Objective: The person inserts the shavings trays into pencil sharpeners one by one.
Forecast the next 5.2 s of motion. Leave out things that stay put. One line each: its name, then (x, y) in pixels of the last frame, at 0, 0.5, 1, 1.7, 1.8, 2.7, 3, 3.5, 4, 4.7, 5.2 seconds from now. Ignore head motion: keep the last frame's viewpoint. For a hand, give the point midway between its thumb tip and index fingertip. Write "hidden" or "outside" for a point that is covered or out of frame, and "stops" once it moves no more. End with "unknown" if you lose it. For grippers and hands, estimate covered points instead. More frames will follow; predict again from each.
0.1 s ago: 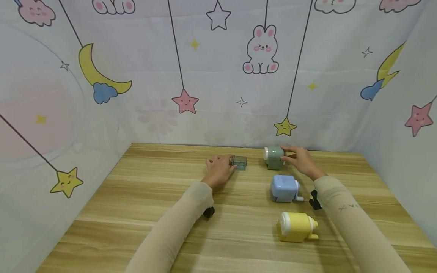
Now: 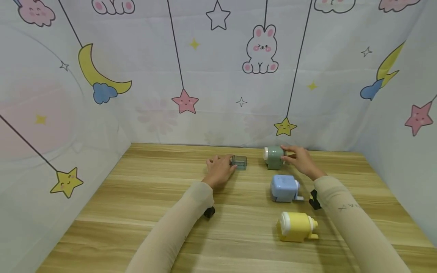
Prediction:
transparent gray-green shavings tray: (240, 162) (243, 162) (245, 162) (249, 162) (250, 162) (255, 161) (257, 162) (259, 161) stops
left hand: (232, 159) (235, 160) (237, 160) (242, 159) (242, 159) (247, 159) (249, 159) (251, 158) (253, 158) stops

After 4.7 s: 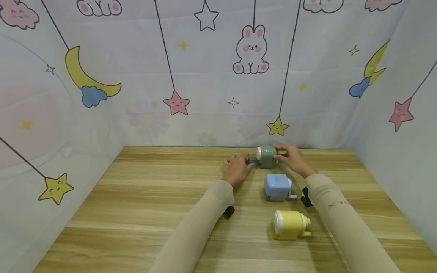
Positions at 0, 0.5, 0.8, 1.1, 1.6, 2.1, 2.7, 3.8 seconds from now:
left hand: (247, 158) (249, 158) (250, 158) (250, 158) (254, 157) stops

